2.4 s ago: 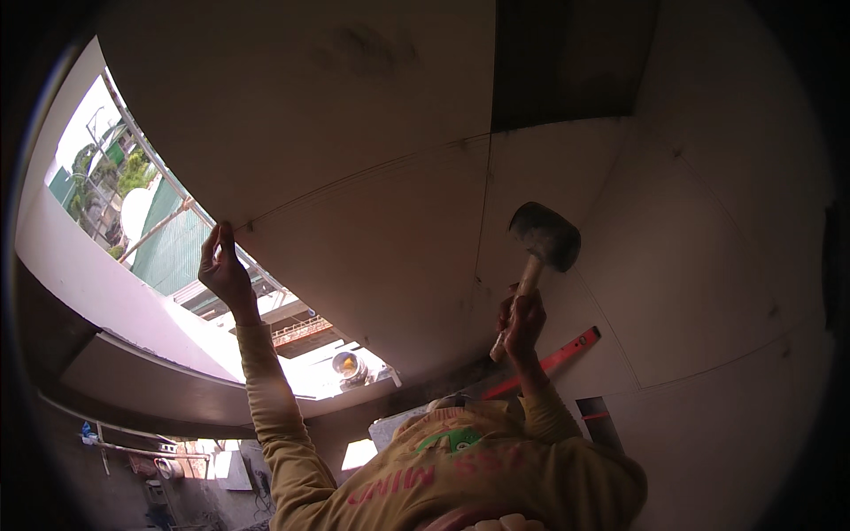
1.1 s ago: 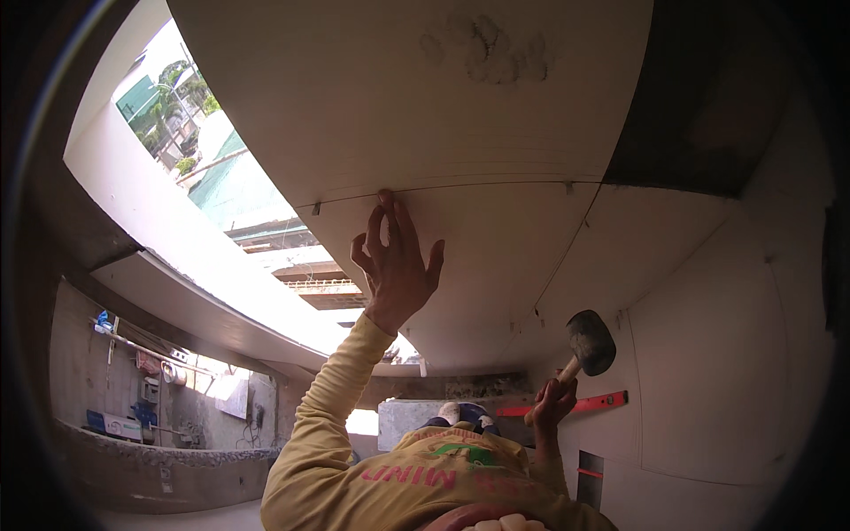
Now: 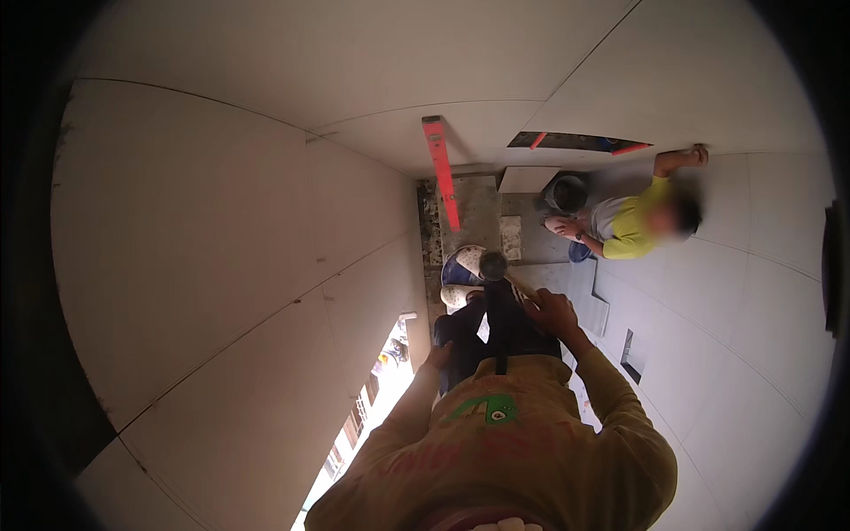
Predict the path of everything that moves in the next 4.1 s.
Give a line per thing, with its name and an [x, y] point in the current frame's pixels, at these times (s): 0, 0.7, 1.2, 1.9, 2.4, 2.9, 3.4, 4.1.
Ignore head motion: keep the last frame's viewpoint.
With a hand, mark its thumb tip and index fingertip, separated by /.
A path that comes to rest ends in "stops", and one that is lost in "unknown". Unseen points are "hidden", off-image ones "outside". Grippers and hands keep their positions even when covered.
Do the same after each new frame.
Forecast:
black rubber mallet with wooden handle: [506, 276] [540, 304] [526, 256] [408, 246] [403, 282] [412, 262] [396, 267] [413, 267]
long red spirit level: [442, 170] [444, 168] [405, 257] outside outside outside outside outside
left hand: [450, 338]/[441, 351] [451, 151]/[430, 152] [422, 262]/[407, 247] outside unknown
right hand: [527, 304]/[538, 301] [542, 328]/[548, 335] [535, 287]/[543, 290] [441, 266]/[454, 255] [436, 291]/[446, 278] [444, 273]/[456, 262] [427, 278]/[438, 266] [440, 275]/[448, 265]

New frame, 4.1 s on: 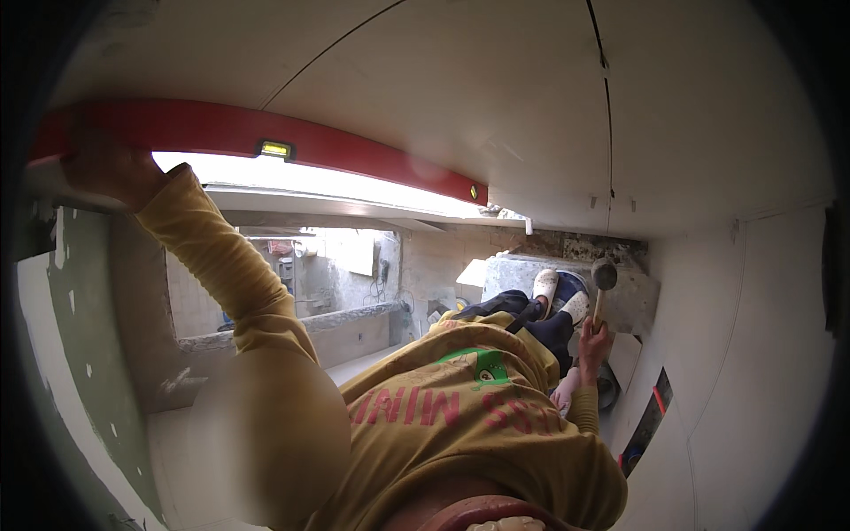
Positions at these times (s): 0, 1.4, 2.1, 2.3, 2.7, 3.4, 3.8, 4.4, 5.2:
black rubber mallet with wooden handle: [602, 289] [354, 229] [534, 281] [548, 278] [558, 274] [569, 279] [575, 285] [574, 285] [584, 311]
long red spirit level: [219, 130] [212, 129] [222, 145] [186, 112] [179, 125] [184, 114] [209, 138] [215, 136] [221, 141]
left hand: [100, 106]/[85, 104] [173, 104]/[134, 128] [166, 113]/[146, 132] [177, 86]/[146, 107] [172, 99]/[147, 114] [172, 94]/[146, 113] [175, 113]/[150, 123] stops
right hand: [590, 317]/[595, 323] [395, 231]/[393, 214] [552, 306]/[558, 305] [561, 306]/[569, 304] [566, 294]/[574, 293] [572, 305]/[579, 305] [580, 316]/[586, 317] [578, 318]/[584, 319] [583, 337]/[589, 340]

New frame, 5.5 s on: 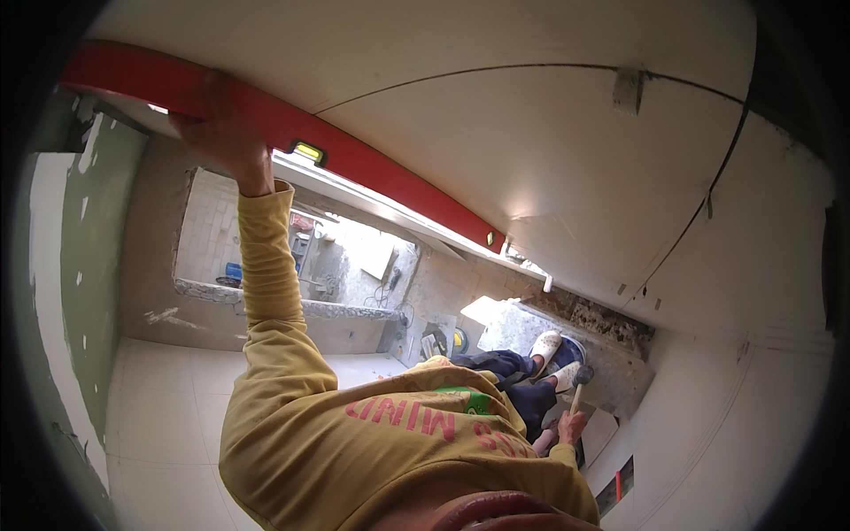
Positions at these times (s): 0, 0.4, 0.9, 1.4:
long red spirit level: [252, 117] [217, 96] [216, 92] [224, 88]
left hand: [212, 77]/[193, 83] [212, 67]/[191, 74] [212, 66]/[193, 73] [220, 67]/[204, 69]
right hand: [569, 412]/[575, 417] [569, 361]/[578, 365] stops

